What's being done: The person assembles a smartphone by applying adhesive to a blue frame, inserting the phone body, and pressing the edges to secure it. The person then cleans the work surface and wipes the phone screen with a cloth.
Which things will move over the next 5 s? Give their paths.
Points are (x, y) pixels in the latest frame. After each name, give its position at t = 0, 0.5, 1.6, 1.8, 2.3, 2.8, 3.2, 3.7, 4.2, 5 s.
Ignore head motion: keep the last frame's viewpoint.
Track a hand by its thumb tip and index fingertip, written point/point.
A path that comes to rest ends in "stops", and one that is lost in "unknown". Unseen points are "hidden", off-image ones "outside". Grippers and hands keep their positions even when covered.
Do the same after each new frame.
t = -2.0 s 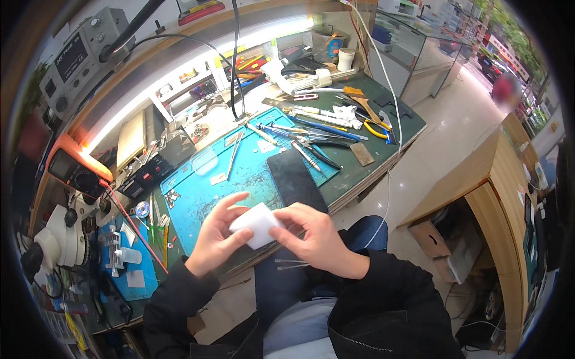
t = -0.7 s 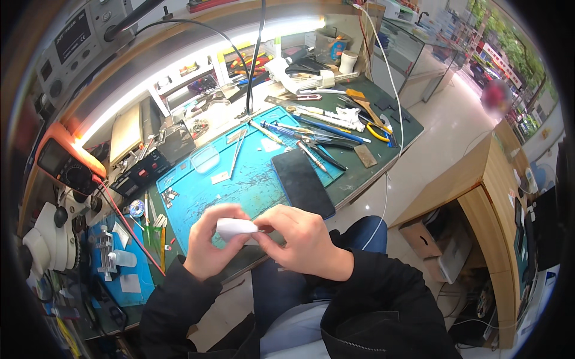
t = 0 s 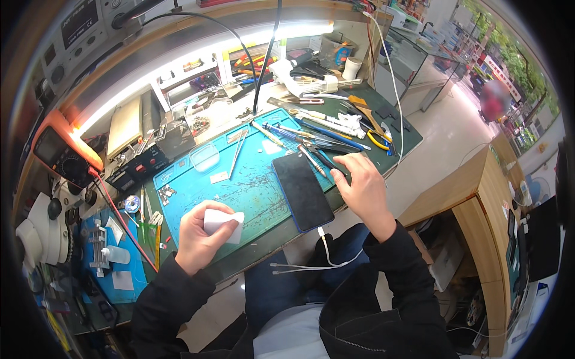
white square block: (224, 225) (219, 222) (240, 232) (237, 228) (256, 214) (268, 218) (252, 227) (244, 226) (227, 222) (227, 222)
dark gray plastic case with barcode label: hidden hidden (67, 276) (67, 276) (67, 276) (67, 276) (67, 276) (67, 276) (68, 269) (77, 324)
left hand: (234, 224)/(229, 214) (229, 219)/(224, 210) (264, 238)/(260, 217) (264, 235)/(259, 205) (253, 213)/(244, 182) (170, 289)/(152, 273) (121, 299)/(91, 304) (103, 328)/(92, 317) (81, 292)/(76, 297) (91, 358)/(77, 343)
right hand: (334, 172)/(337, 163) (332, 175)/(335, 164) (274, 235)/(270, 218) (273, 227)/(272, 218) (289, 206)/(288, 201) (301, 198)/(298, 196) (284, 203)/(281, 200) (274, 201)/(271, 195) (277, 196)/(274, 177) (254, 282)/(237, 263)

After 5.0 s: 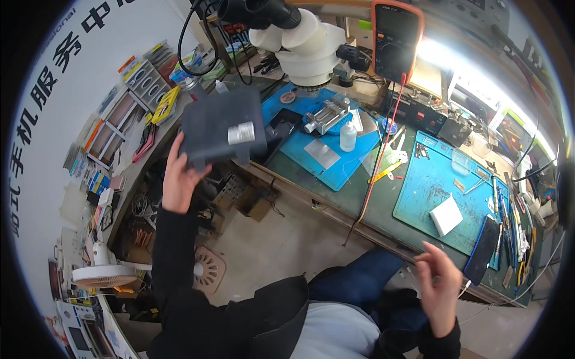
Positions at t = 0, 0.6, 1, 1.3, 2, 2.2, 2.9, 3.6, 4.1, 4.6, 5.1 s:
white square block: (446, 215) (446, 215) (446, 215) (446, 215) (446, 215) (446, 215) (446, 215) (446, 215) (446, 215) (446, 215) (428, 217)
dark gray plastic case with barcode label: (224, 127) (302, 293) (311, 303) (341, 285) (366, 263) (359, 254) (356, 245) hidden hidden hidden hidden
thin metal tweezers: hidden hidden hidden hidden hidden hidden hidden hidden hidden (520, 257) (506, 257)
left hand: (185, 155)/(185, 133) (261, 300)/(264, 282) (286, 317)/(275, 289) (314, 304)/(303, 278) (331, 247)/(327, 228) (330, 243)/(334, 232) (327, 242)/(335, 244) (321, 227)/(331, 218) (294, 244)/(297, 229) (419, 228)/(428, 197) (416, 231)/(435, 205)
right hand: (417, 266)/(426, 244) (311, 326)/(330, 298) (321, 327)/(341, 303) (355, 311)/(385, 282) (405, 257)/(412, 253) (398, 248)/(402, 245) (354, 266)/(383, 242) (378, 283)/(386, 268) (508, 264)/(510, 263) (513, 269)/(515, 271) (522, 255)/(522, 253)

